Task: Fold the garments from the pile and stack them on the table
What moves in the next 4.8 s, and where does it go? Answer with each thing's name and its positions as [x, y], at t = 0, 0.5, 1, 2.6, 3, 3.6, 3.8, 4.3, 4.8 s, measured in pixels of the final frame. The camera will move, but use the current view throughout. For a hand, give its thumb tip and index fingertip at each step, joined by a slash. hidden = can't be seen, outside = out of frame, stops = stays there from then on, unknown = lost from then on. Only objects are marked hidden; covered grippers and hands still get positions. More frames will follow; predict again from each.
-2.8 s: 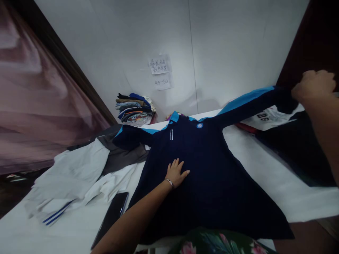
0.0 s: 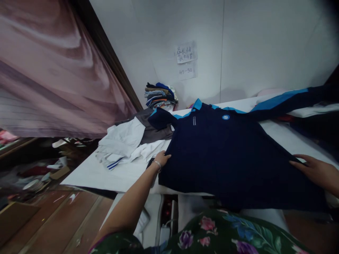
navy long-sleeve polo shirt with light blue panels: [218, 150] [215, 149] [214, 149] hidden [214, 145] [213, 146] [213, 146] [211, 147] [210, 147]
left hand: [171, 156]/[169, 157] [184, 146]/[182, 140] [187, 141]/[180, 137] [184, 134]/[179, 131] [184, 134]/[179, 130] [186, 132]/[181, 130] [195, 133]/[193, 131] [220, 151]/[221, 145] [213, 139]/[213, 142]

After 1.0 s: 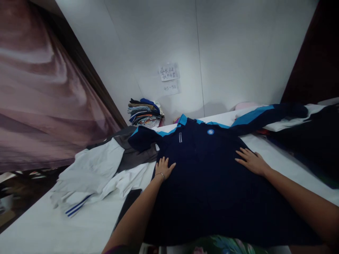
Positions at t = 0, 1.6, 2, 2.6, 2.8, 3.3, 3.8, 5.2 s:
left hand: [174, 163]/[168, 159] [171, 155]/[166, 151] [172, 155]/[166, 151] [173, 153]/[168, 150] [182, 154]/[180, 151] [210, 174]/[211, 166] [201, 159]/[202, 162] [197, 152]/[196, 155]

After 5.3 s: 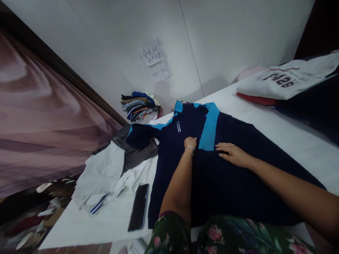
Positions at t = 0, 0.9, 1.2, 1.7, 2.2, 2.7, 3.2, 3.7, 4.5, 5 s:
navy long-sleeve polo shirt with light blue panels: [200, 155] [200, 155] [200, 155] [201, 157] [201, 158] [205, 161] [193, 162] [192, 161] stops
right hand: [219, 155]/[214, 151] [221, 154]/[216, 153] [220, 154]/[215, 154] [220, 156]/[215, 155] [254, 165]/[247, 156] [283, 165]/[275, 144] [212, 182]/[197, 166] [206, 197]/[196, 186] [224, 228]/[209, 210] [230, 233]/[220, 225]

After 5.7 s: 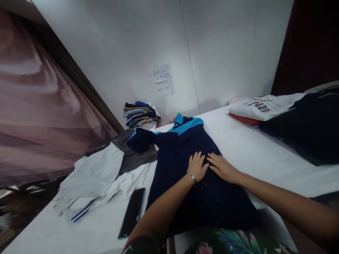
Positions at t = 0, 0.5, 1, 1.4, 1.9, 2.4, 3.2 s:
navy long-sleeve polo shirt with light blue panels: [191, 162] [189, 159] [189, 154] [189, 153] [190, 156] [188, 158] [190, 162]
left hand: [209, 166]/[205, 157] [211, 167]/[206, 157] [210, 170]/[207, 158] [211, 170]/[207, 157] [212, 168]/[207, 158] [213, 167]/[208, 157] [223, 191]/[216, 173]
right hand: [210, 167]/[205, 159] [199, 137]/[199, 136] [199, 120]/[200, 122] [200, 121]/[200, 121] [197, 136]/[196, 131] [202, 152]/[201, 146] [240, 214]/[226, 197]

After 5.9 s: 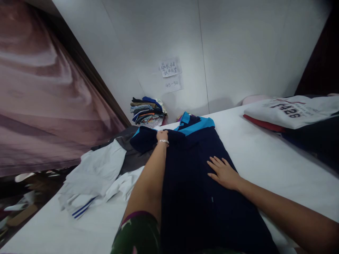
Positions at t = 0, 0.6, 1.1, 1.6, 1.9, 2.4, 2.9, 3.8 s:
navy long-sleeve polo shirt with light blue panels: [193, 164] [195, 170] [196, 169] [194, 165] [194, 166] [195, 167] [191, 166] [194, 169]
left hand: [164, 126]/[163, 125] [219, 183]/[223, 183] [242, 234]/[244, 227] [243, 211]/[236, 188] [242, 212]/[235, 188] [250, 216]/[238, 189] [240, 220]/[238, 190] [255, 215]/[239, 197]
right hand: [208, 174]/[206, 163] [218, 133]/[212, 136] [214, 134]/[212, 133] [210, 133]/[208, 130] [215, 136]/[219, 127] [212, 135]/[213, 130] [202, 130]/[204, 124] [215, 133]/[218, 131]

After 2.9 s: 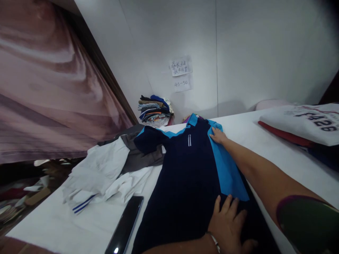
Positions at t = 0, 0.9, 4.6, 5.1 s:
navy long-sleeve polo shirt with light blue panels: [195, 173] [199, 177] [232, 180] [230, 188]
left hand: [249, 250]/[249, 211] [273, 252]/[251, 221] [172, 240]/[180, 214] [154, 231]/[167, 219]
right hand: [210, 135]/[213, 128] [224, 139]/[228, 137] unknown

